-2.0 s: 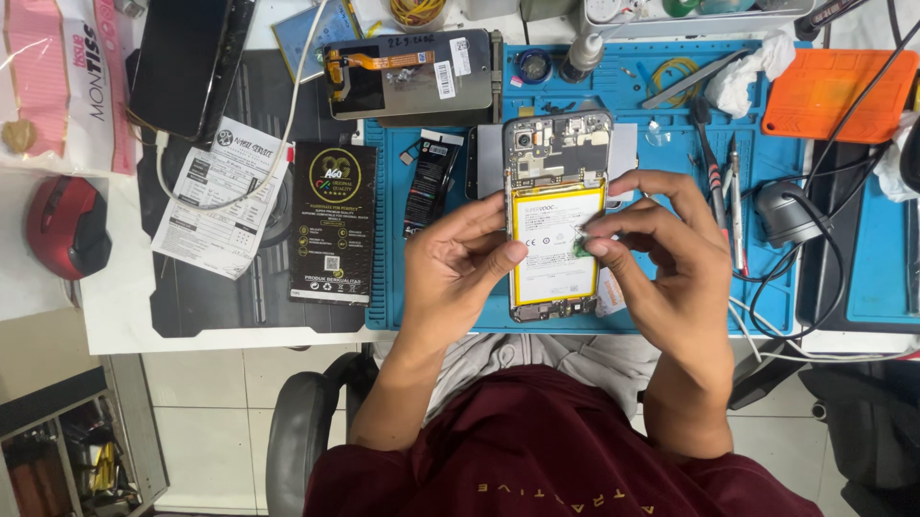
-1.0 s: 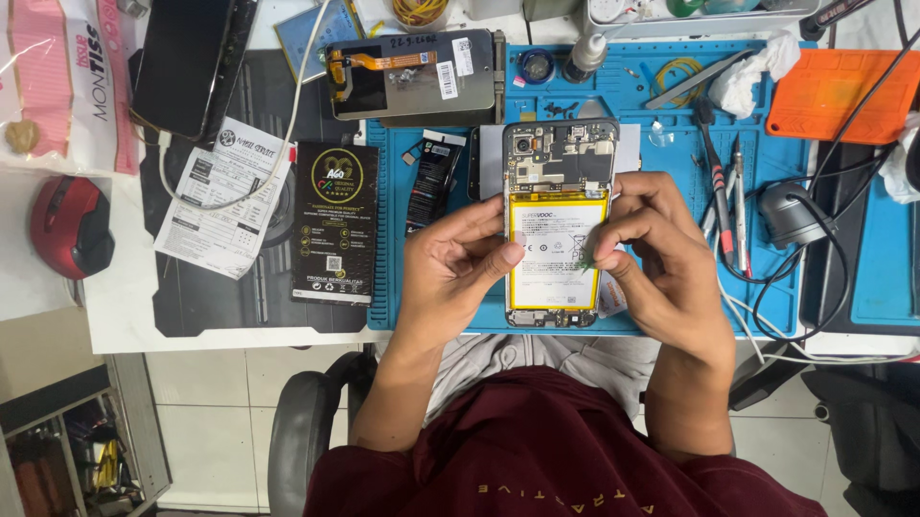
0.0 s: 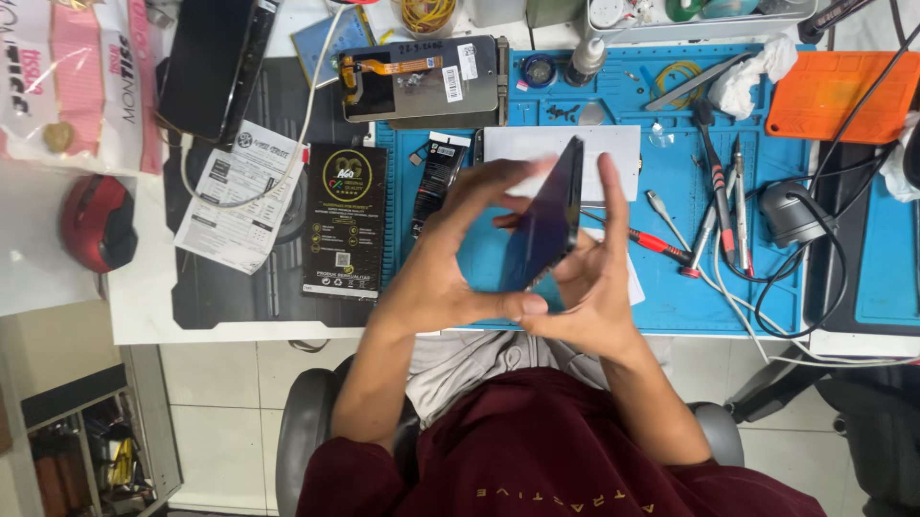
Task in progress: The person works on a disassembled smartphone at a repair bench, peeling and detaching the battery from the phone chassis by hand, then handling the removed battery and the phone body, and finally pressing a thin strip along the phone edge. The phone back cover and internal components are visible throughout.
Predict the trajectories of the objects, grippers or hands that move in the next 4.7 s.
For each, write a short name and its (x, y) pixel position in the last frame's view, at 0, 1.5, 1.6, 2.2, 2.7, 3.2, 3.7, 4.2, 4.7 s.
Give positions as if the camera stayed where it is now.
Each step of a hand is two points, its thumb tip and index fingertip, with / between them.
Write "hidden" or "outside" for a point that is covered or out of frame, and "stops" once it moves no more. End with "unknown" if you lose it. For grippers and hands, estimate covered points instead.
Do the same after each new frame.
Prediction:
opened smartphone chassis: (553, 215) (515, 227) (516, 227) (532, 243) (540, 225) (537, 223) (536, 213) (534, 226) (542, 205)
yellow-edged phone battery: hidden (526, 261) (527, 261) (545, 280) (552, 262) (551, 259) (546, 249) (541, 263) (549, 244)
left hand: (539, 305)/(531, 179) (513, 307)/(549, 178) (513, 312)/(551, 186) (499, 331)/(586, 199) (500, 306)/(585, 181) (488, 277)/(588, 164) (463, 254)/(582, 172) (453, 249)/(606, 187) (479, 248)/(565, 190)
right hand: (514, 313)/(602, 164) (515, 346)/(552, 268) (512, 346)/(548, 274) (499, 377)/(533, 300) (504, 366)/(534, 284) (500, 372)/(539, 284) (514, 367)/(557, 280) (523, 378)/(584, 299) (584, 298)/(594, 259)

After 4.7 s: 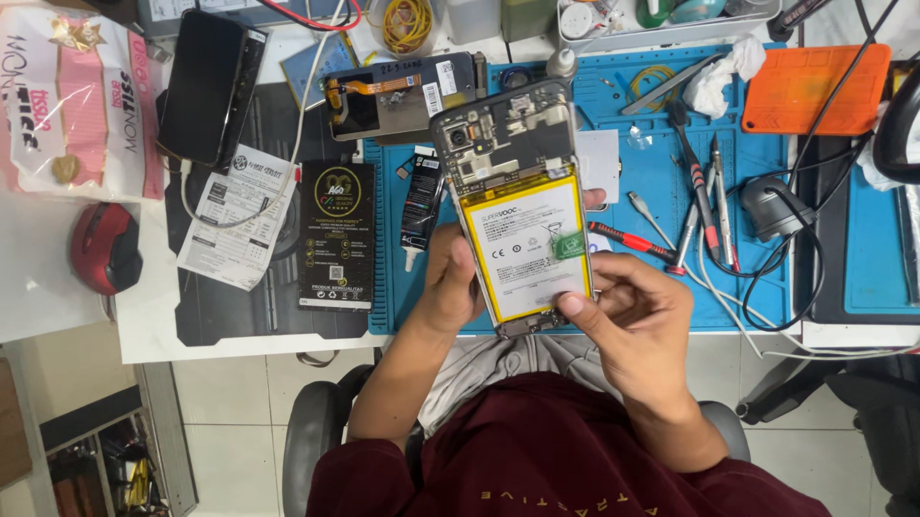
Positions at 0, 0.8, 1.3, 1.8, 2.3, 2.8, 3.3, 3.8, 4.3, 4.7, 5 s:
opened smartphone chassis: (520, 210) (544, 215) (541, 209) (527, 202) (515, 209) (523, 224) (526, 232) (518, 237) (515, 242) (527, 249) (530, 255)
yellow-edged phone battery: (529, 247) (542, 254) (545, 244) (533, 233) (525, 239) (534, 255) (535, 263) (525, 271) (519, 276) (524, 284) (526, 290)
left hand: (454, 253)/(539, 194) (498, 238)/(491, 219) (510, 229)/(498, 204) (500, 222)/(494, 201) (486, 232)/(480, 207) (506, 270)/(496, 219) (523, 304)/(495, 185) (497, 304)/(493, 187) (461, 293)/(515, 190) (455, 282)/(550, 209) (456, 284)/(552, 220)
right hand: (569, 299)/(578, 260) (568, 287)/(571, 261) (571, 279)/(574, 256) (562, 266)/(568, 232) (549, 269)/(569, 224) (555, 271)/(558, 232) (554, 275)/(555, 240) (543, 286)/(548, 248) (542, 298)/(556, 263) (545, 317)/(572, 277) (545, 320)/(574, 280)

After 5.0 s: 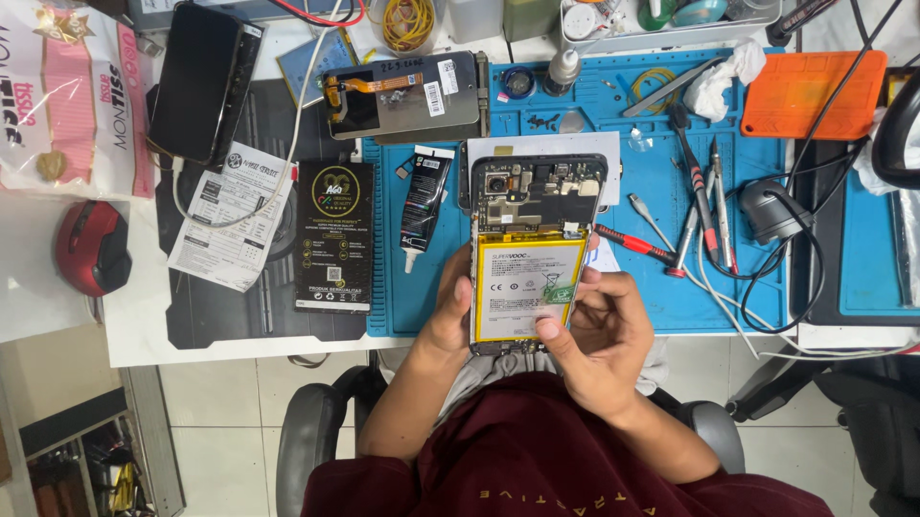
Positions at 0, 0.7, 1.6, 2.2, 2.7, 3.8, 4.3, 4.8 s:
opened smartphone chassis: (532, 254) (534, 263) (546, 271) (536, 275) (537, 271) (546, 224) (549, 210) (549, 205)
yellow-edged phone battery: (528, 290) (526, 295) (539, 289) (530, 291) (530, 292) (544, 259) (549, 242) (551, 236)
left hand: (458, 285)/(554, 219) (458, 293)/(514, 254) (509, 282)/(515, 255) (493, 280)/(500, 256) (484, 274)/(488, 241) (518, 295)/(504, 272) (521, 280)/(513, 284) (523, 280)/(517, 277)
right hand: (546, 321)/(575, 279) (542, 323)/(579, 284) (543, 306)/(575, 279) (536, 311)/(568, 286) (538, 307)/(565, 282) (566, 286)/(580, 258) (575, 274)/(593, 246) (578, 268)/(593, 241)

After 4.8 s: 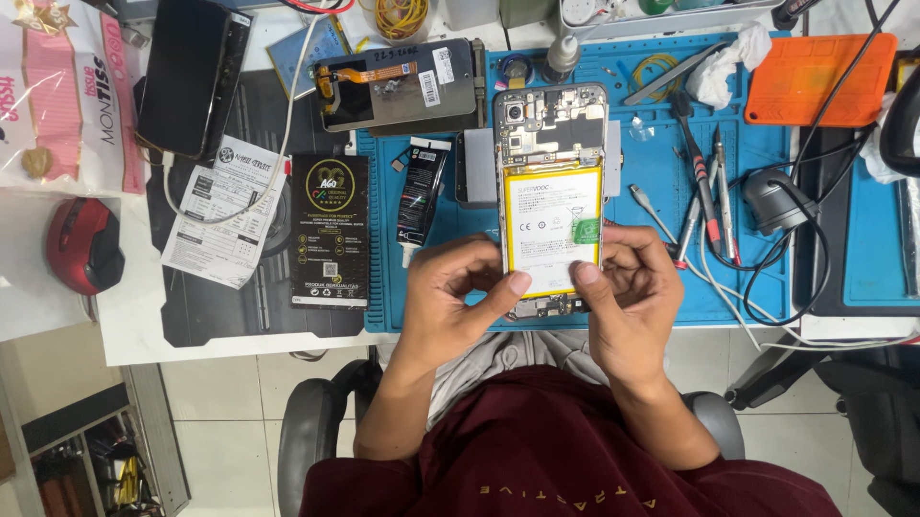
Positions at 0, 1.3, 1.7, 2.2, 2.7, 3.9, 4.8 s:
opened smartphone chassis: (552, 200) (540, 180) (572, 193) (501, 244) (545, 208) (534, 281) (545, 298)
yellow-edged phone battery: (553, 231) (545, 210) (572, 231) (515, 270) hidden (531, 312) (540, 323)
left hand: (525, 277)/(519, 274) (530, 272)/(521, 245) (556, 318)/(533, 259) (426, 264)/(540, 209) (599, 260)/(494, 165) (486, 361)/(565, 252) (506, 383)/(578, 276)
right hand: (581, 264)/(596, 237) (563, 246)/(601, 182) (576, 238)/(615, 197) (521, 264)/(560, 231) (582, 249)/(545, 213) (572, 262)/(589, 239) (574, 288)/(582, 273)

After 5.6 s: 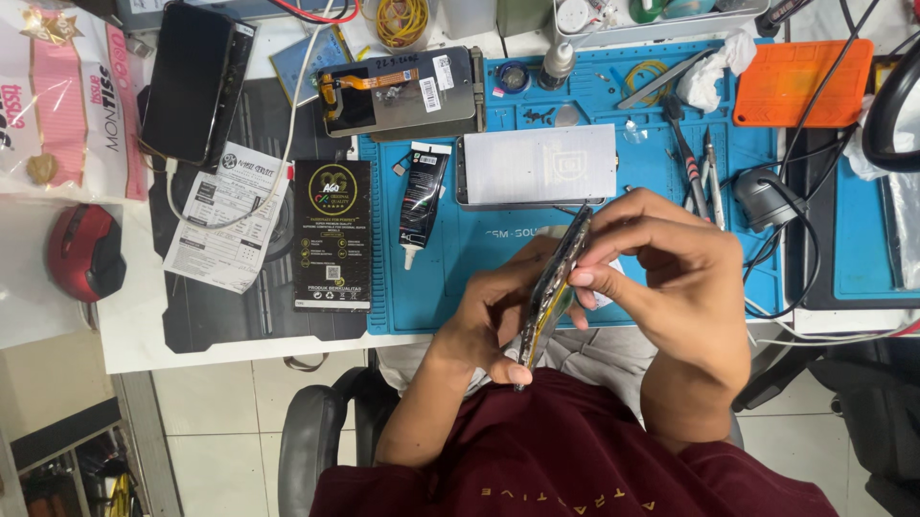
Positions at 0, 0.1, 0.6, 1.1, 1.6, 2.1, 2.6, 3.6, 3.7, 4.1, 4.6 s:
opened smartphone chassis: (552, 293) (556, 290) (523, 267) (531, 263) (513, 230) (503, 232) (503, 240) (518, 245) (518, 247) (518, 247) (509, 246)
yellow-edged phone battery: (549, 316) (553, 311) (533, 289) (536, 287) (530, 270) (556, 300) (558, 334) (575, 360) (573, 364) (570, 364) (566, 345)
left hand: (525, 379)/(579, 270) (524, 377)/(583, 268) (516, 355)/(550, 235) (516, 350)/(553, 236) (470, 269)/(532, 214) (456, 271)/(530, 201) (505, 280)/(535, 247) (514, 317)/(532, 282) (518, 308)/(538, 282) (513, 293)/(540, 260) (466, 306)/(541, 233)
right hand: (576, 275)/(582, 261) (582, 272)/(588, 263) (545, 300)/(577, 264) (559, 271)/(565, 258) (586, 250)/(589, 252) (604, 293)/(606, 286) (600, 320)/(609, 308) (601, 342)/(631, 330) (599, 347)/(630, 332) (603, 347)/(629, 335) (610, 333)/(623, 321)

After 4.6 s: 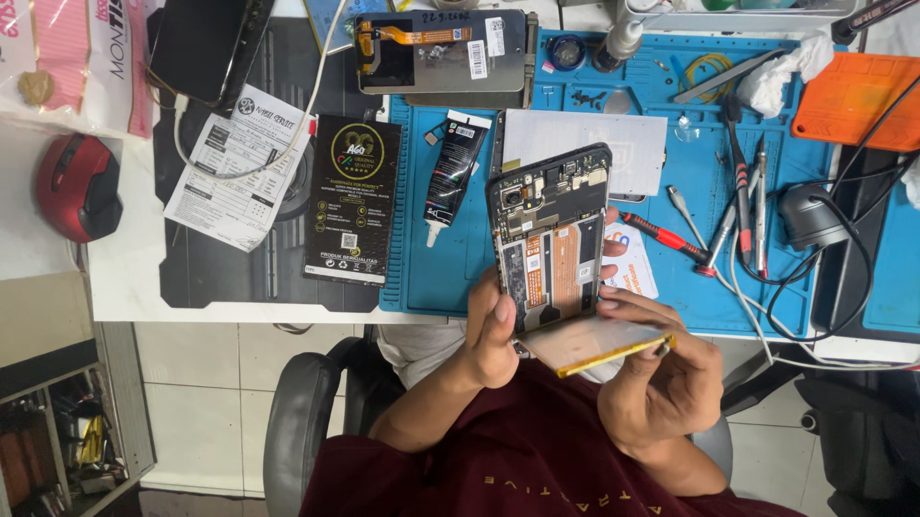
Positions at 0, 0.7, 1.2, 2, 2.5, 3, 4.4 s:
opened smartphone chassis: (552, 237) (570, 246) (560, 240) (554, 234) (536, 222) (538, 223) (558, 212)
yellow-edged phone battery: (592, 346) (572, 282) (562, 279) (556, 269) (542, 257) (545, 257) (558, 249)
left hand: (502, 297)/(584, 226) (554, 306)/(578, 258) (547, 289)/(571, 255) (546, 263)/(584, 216) (531, 248)/(569, 199) (572, 263)/(578, 195) (531, 254)/(524, 247)
right hand: (642, 340)/(655, 328) (620, 279)/(626, 274) (619, 270)/(624, 272) (585, 285)/(637, 248) (580, 293)/(610, 245) (582, 288)/(618, 249) (580, 280)/(581, 269)

